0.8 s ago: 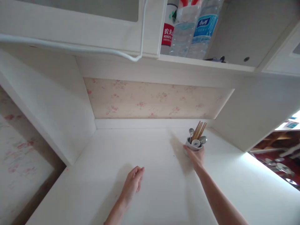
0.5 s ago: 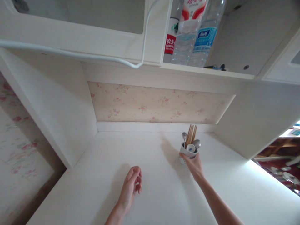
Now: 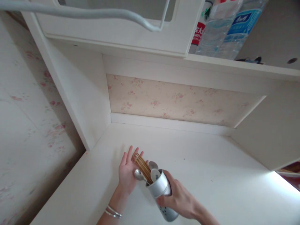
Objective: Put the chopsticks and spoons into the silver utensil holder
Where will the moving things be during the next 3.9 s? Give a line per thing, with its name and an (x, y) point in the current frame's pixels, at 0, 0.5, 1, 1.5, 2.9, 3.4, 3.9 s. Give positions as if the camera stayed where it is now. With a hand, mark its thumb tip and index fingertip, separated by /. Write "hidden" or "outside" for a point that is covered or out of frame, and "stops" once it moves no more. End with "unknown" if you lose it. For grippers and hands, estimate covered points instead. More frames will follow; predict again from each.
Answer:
silver utensil holder: (164, 196) (161, 186) (152, 191) (155, 193) (164, 185) (162, 181) (161, 177)
white ceramic spoon: (155, 175) (145, 167) (134, 162) (133, 163) hidden (145, 131) (144, 133)
large metal spoon: (153, 166) hidden hidden hidden hidden hidden (130, 140)
left hand: (128, 152)/(132, 146) (135, 153)/(137, 151) (140, 157)/(134, 153) (137, 156)/(135, 153) (141, 131)/(144, 127) (148, 132)/(147, 128) (131, 122)/(129, 121)
right hand: (160, 200)/(157, 178) (155, 193)/(156, 175) (146, 202)/(150, 177) (150, 203)/(151, 181) (171, 187)/(156, 181) unknown

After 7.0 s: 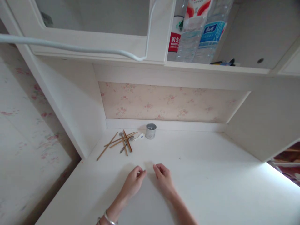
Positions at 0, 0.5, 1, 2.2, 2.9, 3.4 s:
left hand: (146, 169)/(144, 175) (155, 165)/(152, 174) stops
right hand: (155, 165)/(154, 171) (153, 168)/(154, 177) stops

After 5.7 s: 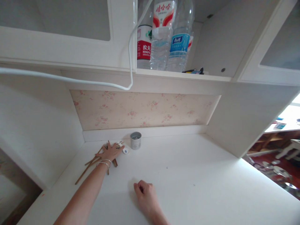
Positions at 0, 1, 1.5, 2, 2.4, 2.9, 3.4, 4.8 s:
silver utensil holder: (135, 141) (135, 141) (134, 142) (135, 147) (138, 162) (148, 183) stops
large metal spoon: hidden (114, 204) (109, 210) (104, 217) (99, 224) stops
slim metal spoon: hidden (102, 188) hidden hidden hidden (103, 200) stops
wooden chopstick: hidden (83, 221) (92, 213) (100, 205) (106, 200) (106, 200) (111, 194) (145, 160)
wooden chopstick: hidden (75, 214) (82, 212) (90, 209) (95, 206) stops
right hand: (136, 183)/(137, 195) (138, 182)/(138, 192) (133, 150)/(137, 140) (136, 147)/(136, 145) (142, 164)/(141, 163) (154, 191)/(152, 186) (165, 191)/(165, 183) (164, 189)/(163, 183)

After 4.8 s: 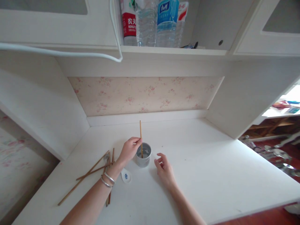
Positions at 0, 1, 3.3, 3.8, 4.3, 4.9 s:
wooden chopstick: (141, 139) (141, 139) (138, 139) (149, 144) stops
wooden chopstick: (96, 171) (96, 171) (160, 133) (154, 138) (149, 144) (148, 144)
left hand: (142, 139)/(144, 140) (137, 176)/(137, 181) (149, 157)/(136, 146) (151, 166)/(145, 148) stops
right hand: (156, 160)/(156, 156) (156, 160)/(158, 156) (159, 133)/(161, 129) (155, 135)/(155, 136) (150, 143)/(148, 145) (149, 144)/(148, 146)

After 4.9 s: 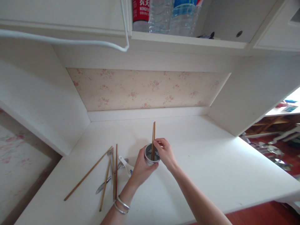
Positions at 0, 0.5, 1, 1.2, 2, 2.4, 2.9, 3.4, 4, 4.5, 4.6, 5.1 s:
silver utensil holder: (152, 155) (153, 155) (154, 154) (154, 155) (152, 158) (153, 157) (154, 157) (153, 157) (155, 159) stops
wooden chopstick: (89, 173) (89, 173) (89, 173) (95, 165) (128, 126) (152, 139) (153, 142) stops
left hand: (157, 163)/(151, 146) (159, 162)/(154, 145) (111, 160)/(112, 157) (95, 167)/(96, 164) (130, 129)/(129, 127) (152, 139)/(152, 142) (152, 144)/(153, 146) (156, 160)/(148, 144) (161, 168)/(153, 149) (159, 170)/(149, 151) stops
right hand: (155, 141)/(153, 142) (155, 155)/(156, 141) (153, 161)/(155, 145) (153, 161)/(155, 145) (152, 165)/(153, 148) (153, 165)/(153, 147) (153, 165)/(153, 147) (155, 164)/(153, 148) (170, 150)/(168, 144) (114, 172)/(115, 168) (114, 172)/(115, 167) (114, 170)/(113, 166)

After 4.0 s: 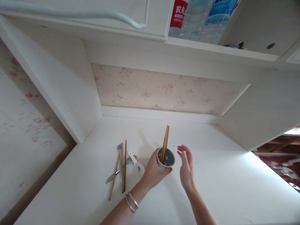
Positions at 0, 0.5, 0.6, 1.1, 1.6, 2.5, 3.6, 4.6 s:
wooden chopstick: (165, 144) (166, 145) (166, 145) (166, 145) (167, 137) (166, 144) stops
wooden chopstick: (166, 144) (167, 145) (167, 145) (167, 145) (168, 137) (167, 144) (168, 145) (168, 146)
wooden chopstick: (164, 144) (164, 145) (164, 145) (164, 144) (165, 137) (166, 144) (168, 144) (169, 145)
wooden chopstick: (125, 166) (125, 166) (125, 166) (124, 161) (159, 128) (168, 145) stops
wooden chopstick: (114, 176) (114, 176) (114, 176) (114, 176) (114, 176) (114, 176) (114, 176) (102, 151)
left hand: (172, 169)/(164, 150) (169, 171)/(159, 151) (169, 171)/(159, 151) (169, 170)/(160, 150) (168, 169)/(163, 150) (169, 168)/(162, 150) (156, 168)/(152, 154) (105, 148)/(104, 150)
right hand: (182, 153)/(180, 147) (125, 165)/(126, 162) (125, 166)/(125, 161) (125, 163)/(124, 159) (156, 140)/(159, 132) (169, 148)/(165, 149) (163, 168)/(164, 151) (162, 168)/(164, 150)

